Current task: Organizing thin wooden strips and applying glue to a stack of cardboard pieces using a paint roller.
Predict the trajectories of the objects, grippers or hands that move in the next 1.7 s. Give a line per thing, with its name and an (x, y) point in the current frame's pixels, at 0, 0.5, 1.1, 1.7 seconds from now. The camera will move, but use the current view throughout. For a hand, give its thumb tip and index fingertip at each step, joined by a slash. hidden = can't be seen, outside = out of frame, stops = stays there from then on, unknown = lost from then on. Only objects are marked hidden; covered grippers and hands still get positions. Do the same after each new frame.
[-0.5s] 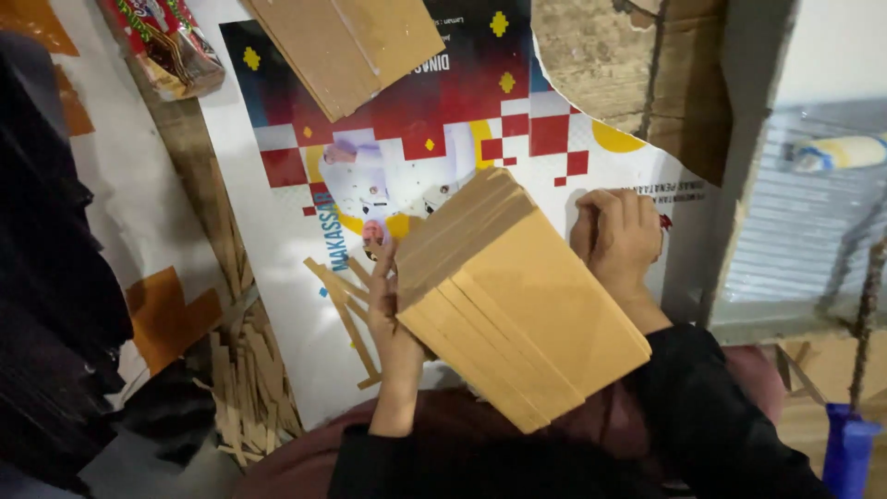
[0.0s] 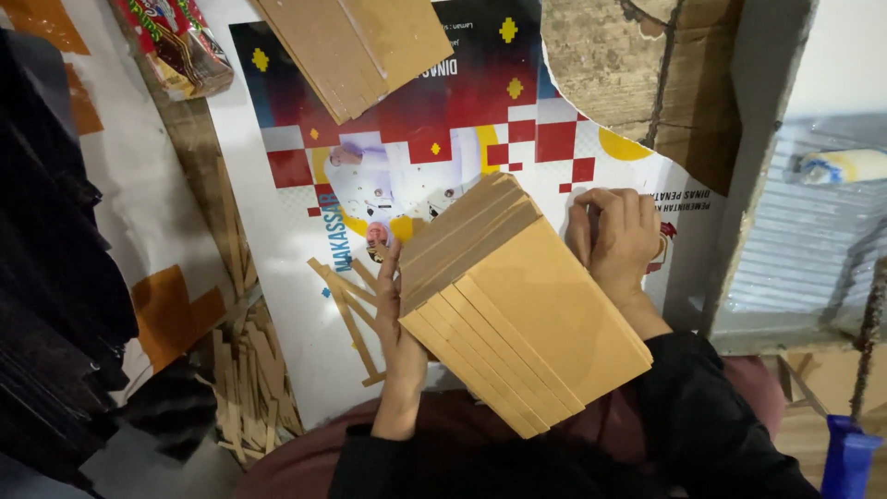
left hand: (394, 286)/(391, 242) (391, 311)/(391, 243) (395, 306)/(390, 241) (398, 306)/(383, 243)

